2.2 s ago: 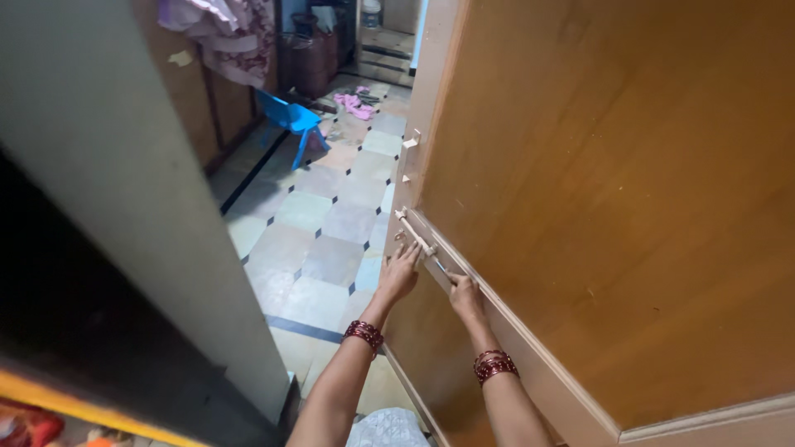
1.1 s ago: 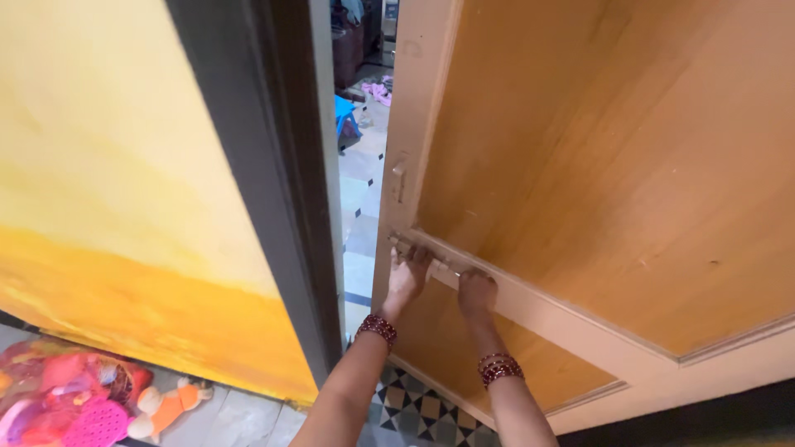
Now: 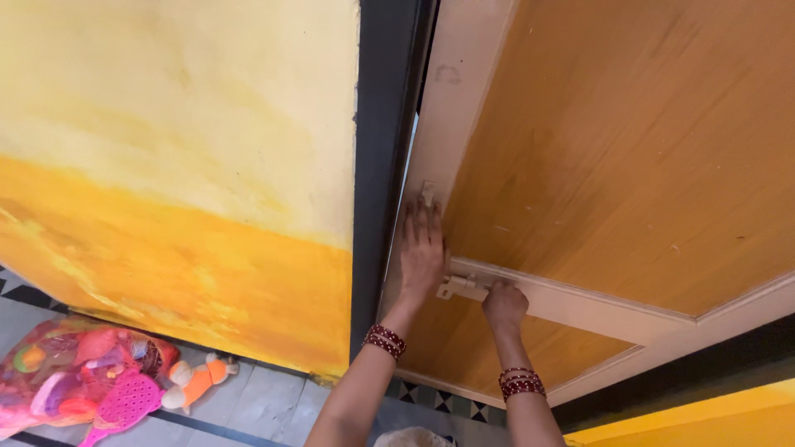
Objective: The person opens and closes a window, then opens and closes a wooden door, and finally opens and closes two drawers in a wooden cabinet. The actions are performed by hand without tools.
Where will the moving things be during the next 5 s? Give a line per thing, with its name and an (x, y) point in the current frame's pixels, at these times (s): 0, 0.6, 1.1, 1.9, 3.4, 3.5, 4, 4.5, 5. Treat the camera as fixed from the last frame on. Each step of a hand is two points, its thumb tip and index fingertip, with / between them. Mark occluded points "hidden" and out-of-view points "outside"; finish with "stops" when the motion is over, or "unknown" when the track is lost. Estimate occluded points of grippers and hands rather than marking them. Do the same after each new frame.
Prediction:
brown wooden room door: (578, 242) (577, 240) (577, 253) (594, 228) (579, 240) (576, 237) (573, 236) (581, 237) (585, 240)
metal sliding door bolt: (465, 284) (458, 282) (445, 279) (444, 274) (437, 276) (436, 276) (450, 280) (455, 281) (613, 159)
left hand: (445, 241)/(431, 206) (437, 239)/(420, 198) (422, 237)/(421, 198) (433, 235)/(418, 215) (427, 240)/(419, 219) (427, 240)/(420, 221) (425, 241)/(418, 220) (425, 246)/(409, 218) (463, 275)/(456, 234)
right hand: (494, 297)/(496, 294) (446, 300)/(460, 282) (426, 308)/(435, 276) (428, 300)/(435, 268) (423, 292)/(431, 281) (422, 287)/(425, 280) (442, 291)/(444, 292) (471, 289)/(478, 287) (482, 291)/(482, 262)

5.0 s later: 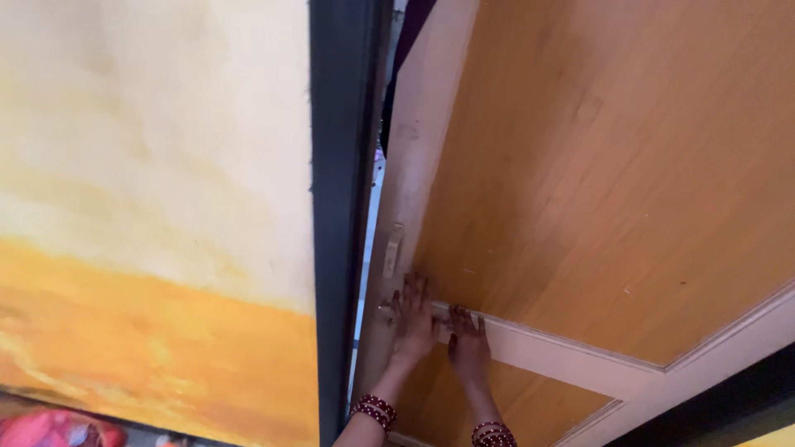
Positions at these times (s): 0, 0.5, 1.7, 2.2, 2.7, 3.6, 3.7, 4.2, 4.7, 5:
brown wooden room door: (547, 279) (553, 265) (610, 219) (639, 227) (662, 214) (661, 192) (635, 199) stops
left hand: (434, 321)/(425, 279) (456, 325)/(458, 288) (521, 282)/(522, 256) (545, 279)/(551, 253) (560, 261)/(572, 242) (552, 225)/(562, 211) (534, 214)/(544, 200) (457, 178)/(463, 166) (431, 164)/(432, 154) (420, 146)/(422, 137)
right hand: (456, 337)/(453, 307) (475, 314)/(468, 288) (534, 276)/(531, 255) (556, 270)/(557, 250) (575, 255)/(578, 240) (551, 225)/(562, 212) (535, 213)/(544, 207) (457, 174)/(457, 173) (431, 160)/(430, 161) (420, 140)/(420, 140)

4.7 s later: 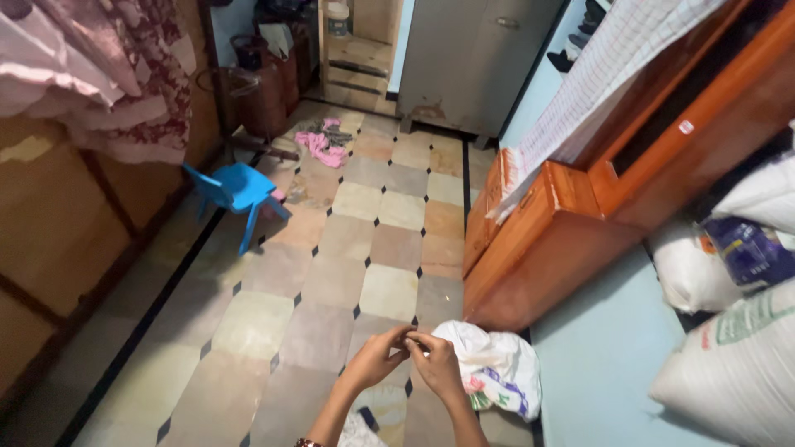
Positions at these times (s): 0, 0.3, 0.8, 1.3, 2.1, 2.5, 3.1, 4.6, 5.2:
cabinet door draped with checked cloth: (602, 81) (602, 81) (602, 81) (602, 81) (602, 81) (602, 81) (671, 96) (689, 93) (648, 83)
left hand: (407, 353)/(411, 326) (390, 286)/(397, 264) (412, 229)/(418, 217) (422, 185)/(433, 178) (496, 153)/(512, 146) (613, 139)/(629, 135) (699, 146)/(717, 137) (697, 158)/(700, 157) (639, 134)/(645, 136)
right hand: (407, 341)/(407, 334) (392, 273)/(393, 269) (414, 229)/(414, 227) (431, 194)/(433, 194) (523, 164)/(527, 162) (624, 126)/(647, 111) (700, 168)/(718, 170) (688, 169)/(702, 170) (621, 166)/(639, 166)

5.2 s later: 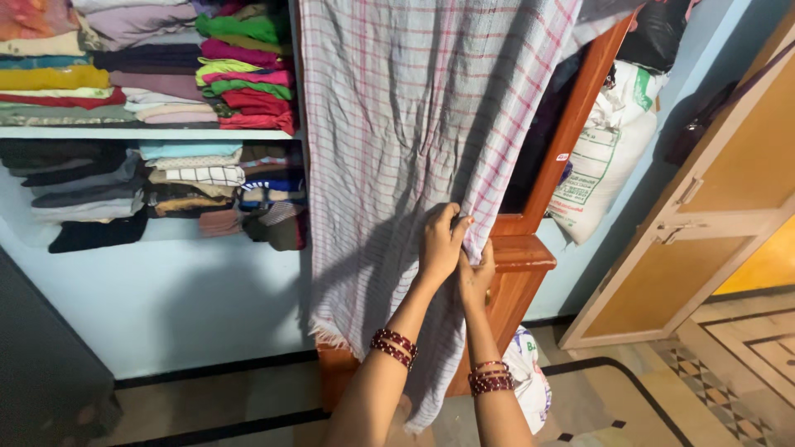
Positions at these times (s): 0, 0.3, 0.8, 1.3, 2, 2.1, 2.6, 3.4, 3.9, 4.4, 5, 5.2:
cabinet door draped with checked cloth: (410, 168) (389, 210) (302, 276) (160, 293) (170, 303) (169, 304) (154, 302) (322, 271) (382, 212) (424, 174) (441, 151) (439, 144)
left hand: (470, 217)/(459, 209) (434, 262)/(428, 250) (320, 305)/(321, 283) (209, 353)/(187, 326) (216, 362)/(174, 328) (214, 362)/(174, 327) (206, 356)/(183, 320) (363, 333)/(346, 294) (448, 261)/(436, 257) (510, 220)/(498, 211) (544, 194)/(532, 191) (543, 185)/(532, 182)
right hand: (460, 248)/(473, 230) (431, 295)/(443, 280) (321, 360)/(342, 339) (171, 396)/(224, 350) (164, 414)/(219, 370) (169, 409)/(223, 365) (163, 393)/(216, 356) (354, 354)/(388, 333) (446, 290)/(465, 270) (498, 245)/(521, 230) (526, 230)/(549, 220) (518, 218)/(552, 215)

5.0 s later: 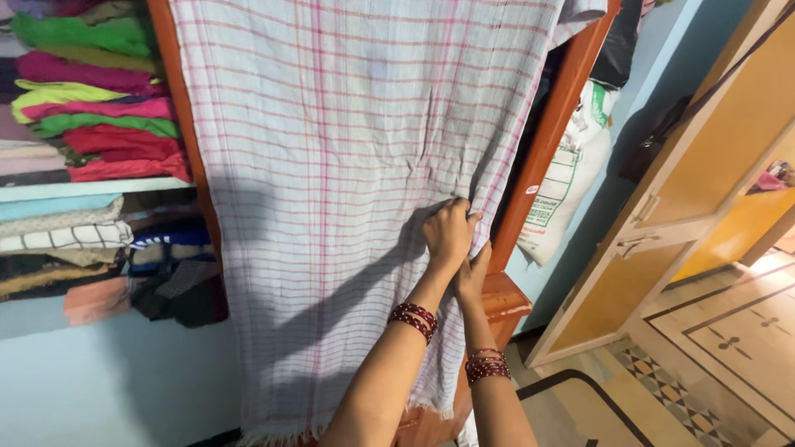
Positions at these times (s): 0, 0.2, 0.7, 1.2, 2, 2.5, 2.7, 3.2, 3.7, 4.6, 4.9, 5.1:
cabinet door draped with checked cloth: (354, 186) (348, 176) (330, 162) (323, 156) (309, 158) (284, 142) (278, 134) (303, 112) (330, 104) (356, 101) stops
narrow glass-panelled cabinet door: (547, 124) (547, 124) (547, 124) (547, 124) (505, 101) (500, 96) (511, 89) (576, 117) (608, 125) (592, 108) (588, 102) (575, 111)
left hand: (481, 213)/(467, 212) (476, 202)/(463, 200) (445, 184)/(434, 183) (439, 177)/(431, 173) (407, 169)/(423, 136) (394, 159)/(410, 123) (401, 168)/(407, 122) (413, 151)/(423, 112) (431, 139)/(439, 108) (521, 173)/(532, 137) (569, 200)/(573, 156) (578, 197)/(571, 158)
right hand: (463, 251)/(483, 234) (451, 240)/(485, 228) (426, 222)/(454, 200) (460, 161)/(466, 148) (461, 134)/(464, 136) (490, 132)/(484, 144) (506, 132)/(497, 148) (600, 145)/(586, 141) (655, 149)/(638, 140) (628, 125)/(607, 132) (619, 127)/(599, 132) (614, 128)/(591, 135)

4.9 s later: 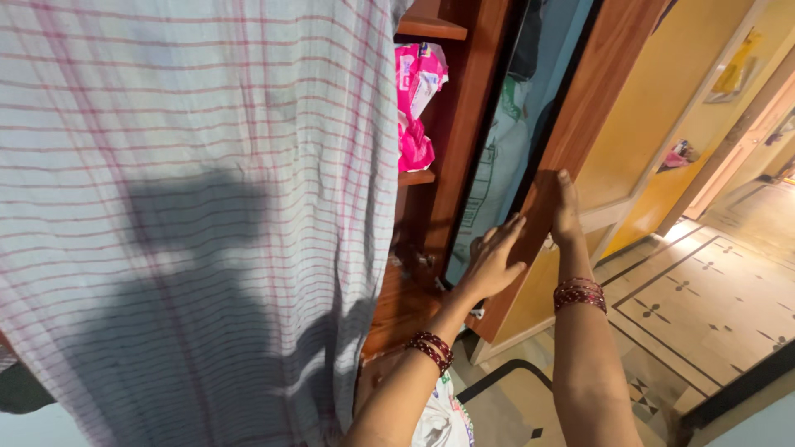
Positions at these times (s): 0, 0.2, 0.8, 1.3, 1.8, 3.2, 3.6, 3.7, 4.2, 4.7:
narrow glass-panelled cabinet door: (528, 149) (515, 159) (514, 149) (468, 168) (375, 158) (357, 287) stops
small wooden cabinet door: (379, 385) (379, 385) (379, 385) (379, 385) (379, 385) (401, 425) (417, 440) (418, 435) (402, 423) (396, 425)
left hand: (524, 264)/(521, 213) (533, 261)/(518, 212) (521, 273)/(514, 219) (462, 284)/(446, 240) (358, 310)/(342, 267) outside/(362, 433) outside outside/(363, 444) outside/(390, 435) outside/(400, 433)
right hand: (566, 173)/(542, 175) (560, 173)/(534, 178) (559, 176)/(533, 182) (502, 195)/(482, 181) (364, 205)/(361, 208) (388, 441)/(392, 421) outside/(387, 446) (393, 443)/outside outside/(398, 438) outside/(425, 427)

